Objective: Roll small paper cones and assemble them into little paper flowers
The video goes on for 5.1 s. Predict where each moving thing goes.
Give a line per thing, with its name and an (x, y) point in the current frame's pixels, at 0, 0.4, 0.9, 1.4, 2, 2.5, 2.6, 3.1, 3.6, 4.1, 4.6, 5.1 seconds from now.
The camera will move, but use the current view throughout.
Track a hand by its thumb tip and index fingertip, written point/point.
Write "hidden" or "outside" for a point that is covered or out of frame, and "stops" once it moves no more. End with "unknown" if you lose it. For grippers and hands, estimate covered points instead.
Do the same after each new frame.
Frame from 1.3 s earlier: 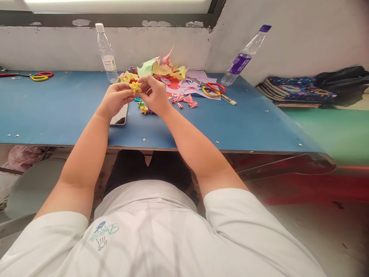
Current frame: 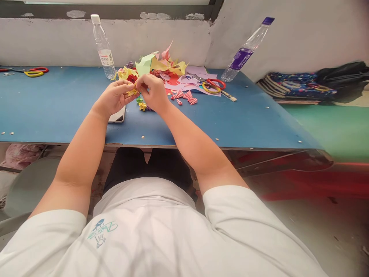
left hand: (137, 85)/(129, 86) (135, 87)/(134, 85) (137, 90)/(131, 91) (136, 94)/(133, 92) (134, 91)/(133, 88) (135, 91)/(135, 91) (134, 90)/(135, 90) (130, 89)/(134, 84) (135, 88)/(133, 88) (137, 85)/(131, 91) (137, 85)/(132, 86) (138, 96)/(131, 89)
right hand: (134, 84)/(136, 91) (133, 90)/(134, 93) (129, 94)/(139, 93) (127, 96)/(133, 91) (130, 89)/(136, 89) (128, 94)/(137, 92) (130, 91)/(136, 90) (129, 87)/(137, 84) (127, 91)/(138, 91) (127, 92)/(135, 92) (128, 89)/(131, 89) (133, 93)/(136, 90)

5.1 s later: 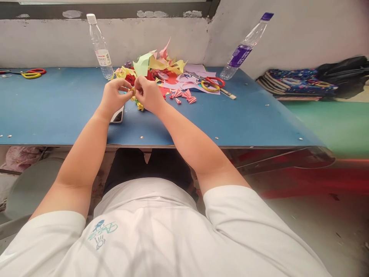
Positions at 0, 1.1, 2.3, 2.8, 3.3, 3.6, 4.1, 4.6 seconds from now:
small yellow paper flower: (133, 95) (134, 96) (134, 99) (135, 103) (135, 103) (136, 102) (137, 104) (133, 97)
left hand: (136, 97)/(129, 89) (138, 93)/(135, 96) (134, 96)/(133, 96) (135, 99)/(135, 100) (137, 102)/(134, 101) (140, 99)/(134, 98) (135, 103)/(134, 102) (137, 92)/(131, 88)
right hand: (131, 93)/(134, 90) (136, 94)/(140, 87) (131, 100)/(141, 90) (136, 103)/(144, 94) (138, 103)/(145, 96) (134, 101)/(143, 94) (138, 104)/(144, 96) (134, 100)/(141, 94)

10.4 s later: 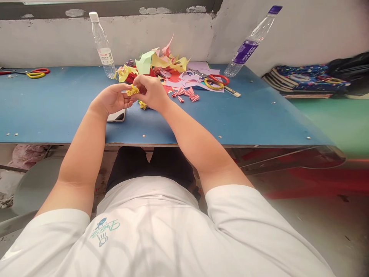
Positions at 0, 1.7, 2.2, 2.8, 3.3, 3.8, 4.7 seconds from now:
small yellow paper flower: (133, 91) (134, 98) (136, 101) (138, 102) (137, 102) (136, 98) (137, 97)
left hand: (135, 87)/(135, 86) (133, 97)/(127, 92) (137, 98)/(131, 98) (138, 101)/(134, 101) (138, 99)/(132, 100) (137, 97)/(133, 96) (140, 94)/(132, 93)

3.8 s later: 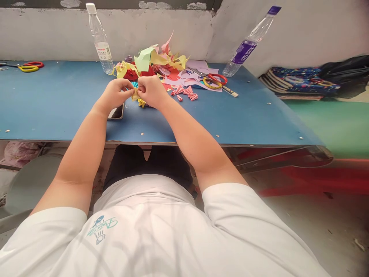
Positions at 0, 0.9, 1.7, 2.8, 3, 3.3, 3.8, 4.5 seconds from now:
small yellow paper flower: (135, 95) (135, 95) (133, 94) (131, 91) (131, 92) (132, 92) (129, 88) (134, 85)
left hand: (135, 95)/(132, 94) (139, 91)/(130, 91) (136, 92)/(130, 90) (133, 88)/(129, 80) (134, 88)/(130, 81) (134, 88)/(132, 86) (131, 86)/(128, 82) (134, 86)/(126, 80)

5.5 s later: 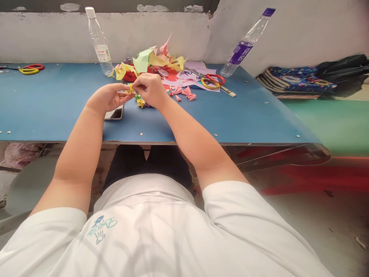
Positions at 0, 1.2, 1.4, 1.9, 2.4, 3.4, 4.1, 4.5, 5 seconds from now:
right hand: (134, 88)/(132, 92) (128, 88)/(130, 89) (126, 88)/(131, 91) (129, 91)/(132, 94) (130, 89)/(131, 92) (131, 86)/(133, 88) (126, 91)/(129, 87) (129, 81)/(130, 81) (133, 82)/(133, 85)

